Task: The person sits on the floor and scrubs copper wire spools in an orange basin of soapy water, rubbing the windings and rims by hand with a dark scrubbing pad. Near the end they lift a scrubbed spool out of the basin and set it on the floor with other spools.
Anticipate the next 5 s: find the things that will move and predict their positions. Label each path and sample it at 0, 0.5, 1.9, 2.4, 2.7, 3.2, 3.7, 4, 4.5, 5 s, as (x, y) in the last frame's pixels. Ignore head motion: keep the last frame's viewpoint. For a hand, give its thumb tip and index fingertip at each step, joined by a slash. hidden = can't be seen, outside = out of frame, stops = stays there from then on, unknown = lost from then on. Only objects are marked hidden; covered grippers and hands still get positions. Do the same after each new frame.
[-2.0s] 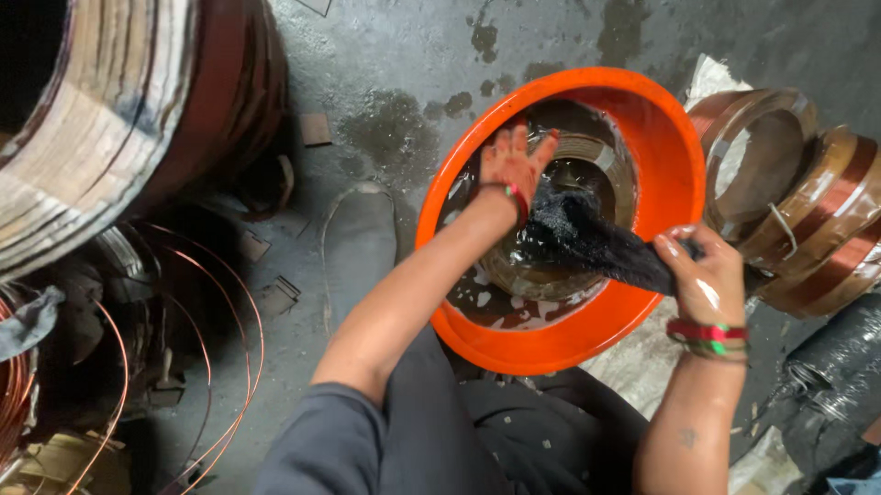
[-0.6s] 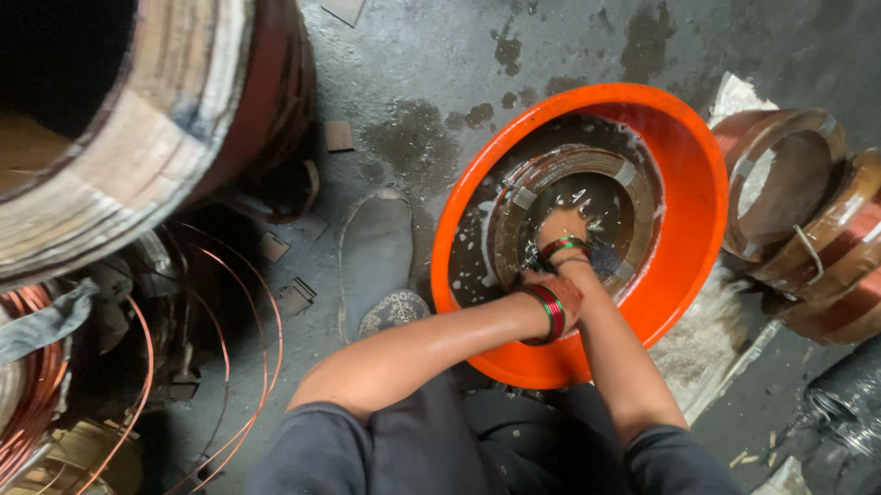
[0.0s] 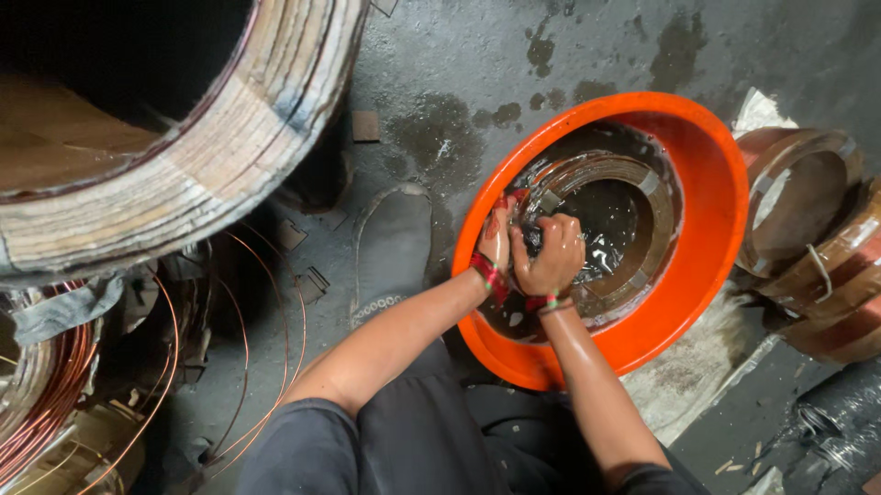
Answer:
dark scrubbing pad: (531, 237) (533, 219) hidden hidden (534, 220) (530, 256) (605, 236) (622, 257) (711, 280) (599, 233)
left hand: (502, 200)/(520, 195) (514, 201)/(532, 212) (526, 202)/(529, 214) (522, 189)/(528, 212) (512, 189)/(529, 197) (519, 188)/(536, 190) (555, 247)/(533, 187) (555, 221)/(570, 159) (585, 295)/(611, 238) (628, 295)/(627, 276)
right hand: (519, 233)/(539, 225) (532, 205)/(539, 197) (598, 175)/(621, 153) (583, 165)/(597, 146) (523, 239)/(523, 228) (521, 247)/(528, 236) (649, 191)/(654, 201) (666, 257)/(669, 252) (833, 335)/(833, 336) (632, 278)/(669, 249)

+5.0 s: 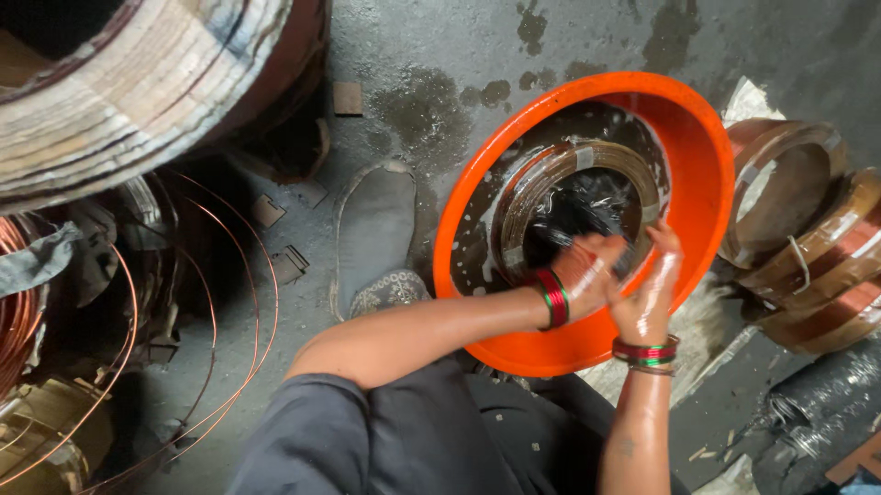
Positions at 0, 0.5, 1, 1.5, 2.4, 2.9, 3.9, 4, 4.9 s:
dark scrubbing pad: (585, 220) (611, 228) (581, 189) (548, 167) (532, 212) (553, 182) (551, 159) (551, 157) hidden
left hand: (612, 282)/(612, 263) (621, 246)/(610, 213) (502, 182)/(511, 176) (504, 170)/(514, 187) (502, 175)/(516, 173) (509, 181)/(527, 198) (512, 201)/(510, 189) (514, 200)/(511, 184) (496, 183)/(491, 189)
right hand: (617, 264)/(653, 235) (603, 250)/(627, 217) (560, 193)/(580, 170) (543, 142)/(552, 141) (517, 209)/(531, 221) (549, 159)/(563, 175) (584, 137)/(594, 140) (562, 149)/(573, 157) (532, 154)/(537, 162)

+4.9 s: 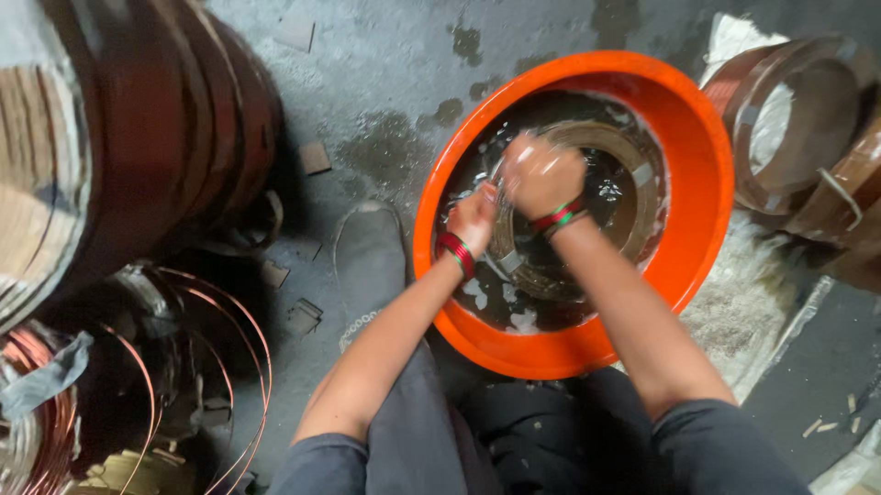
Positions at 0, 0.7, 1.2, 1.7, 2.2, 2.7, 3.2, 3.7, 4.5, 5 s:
dark scrubbing pad: hidden (528, 236) (517, 228) (513, 210) (585, 228) hidden hidden hidden hidden (558, 112)
copper wire spool: (575, 206) (587, 201) (596, 199) (598, 201) (589, 207) (592, 211) (594, 211) (599, 212) (602, 207) (595, 202)
left hand: (490, 190)/(492, 196) (501, 166)/(517, 170) (506, 167)/(517, 173) (499, 169)/(517, 170) (545, 243)/(520, 178) (518, 186)/(498, 164) (488, 196)/(503, 187) (499, 192)/(517, 195) (501, 185)/(518, 196) (496, 189)/(514, 208)
right hand: (511, 155)/(519, 161) (501, 246)/(513, 251) (504, 242)/(515, 232) (499, 224)/(507, 219) (595, 193)/(605, 192) (550, 190)/(558, 168) (519, 160)/(512, 151) (531, 156)/(539, 153) (522, 168)/(533, 159) (523, 140)/(533, 149)

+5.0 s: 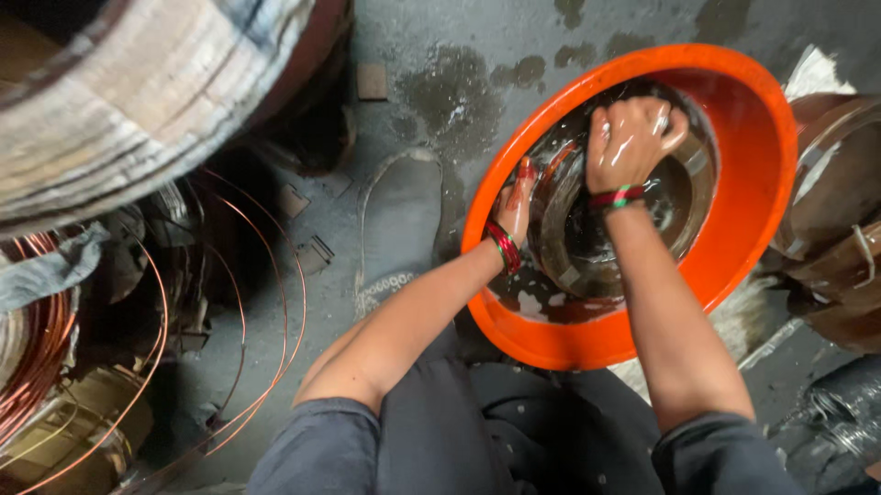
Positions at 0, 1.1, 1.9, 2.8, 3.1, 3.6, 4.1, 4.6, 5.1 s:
dark scrubbing pad: (636, 104) (572, 209) (600, 212) (557, 191) (644, 96) (628, 178) (618, 227) (608, 223) (604, 197)
copper wire spool: (624, 206) (615, 210) (617, 209) (621, 211) (623, 207) (622, 209) (614, 211) (598, 207) (607, 209)
left hand: (529, 168)/(538, 192) (523, 200)/(533, 181) (547, 198)/(548, 181) (529, 161)/(553, 157) (539, 155)/(558, 145) (534, 161)/(553, 160) (556, 213)/(532, 157) (582, 164)/(597, 106) (524, 162)/(536, 161)
right hand: (589, 124)/(595, 136) (545, 204)/(558, 197) (614, 184)/(624, 177) (542, 213)/(547, 208) (618, 107)/(616, 104) (643, 101)/(644, 107) (693, 237)/(682, 250) (624, 199)/(633, 203) (569, 177)/(587, 159)

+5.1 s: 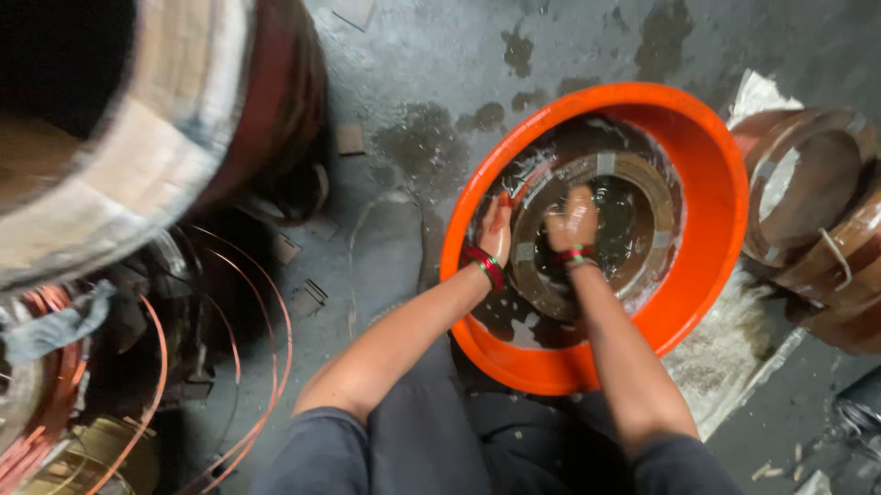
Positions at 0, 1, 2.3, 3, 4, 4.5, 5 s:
dark scrubbing pad: (579, 223) (563, 170) hidden (574, 168) (629, 141) (627, 210) hidden
left hand: (505, 197)/(517, 194) (513, 192)/(543, 186) (513, 186)/(538, 176) (507, 187)/(536, 183) (514, 197)/(535, 189) (519, 190)/(535, 185) (514, 195)/(525, 186)
right hand: (549, 207)/(563, 189) (552, 170)/(565, 185) (532, 190)/(546, 199) (567, 156)/(576, 173) (612, 136)/(616, 145) (669, 159)/(668, 185) (548, 208)/(547, 195)

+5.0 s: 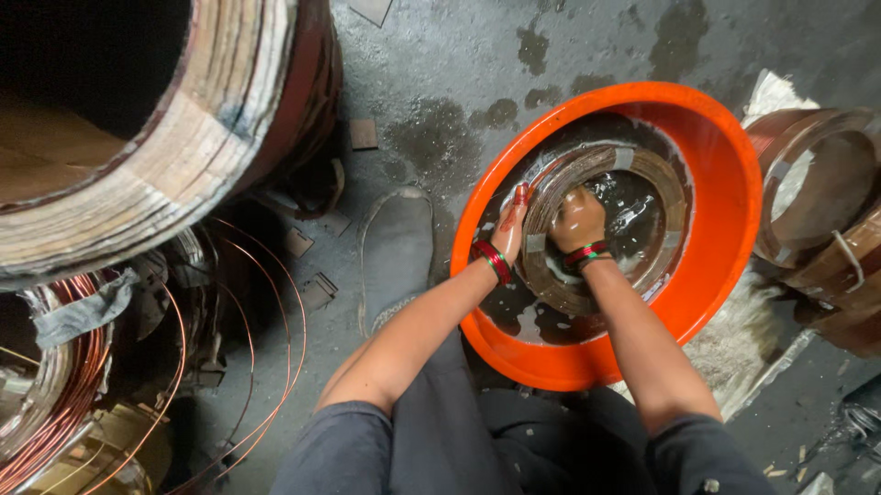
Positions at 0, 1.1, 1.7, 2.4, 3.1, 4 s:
dark scrubbing pad: hidden (585, 147) (596, 187) (605, 224) hidden (586, 141)
left hand: (523, 191)/(533, 182) (515, 188)/(547, 182) (506, 191)/(527, 184) (551, 237)/(533, 169) (499, 193)/(516, 196) (515, 193)/(545, 187)
right hand: (557, 205)/(557, 192) (569, 142)/(576, 154) (570, 149)/(578, 158) (647, 200)/(656, 215) (537, 212)/(546, 202) (566, 148)/(574, 149)

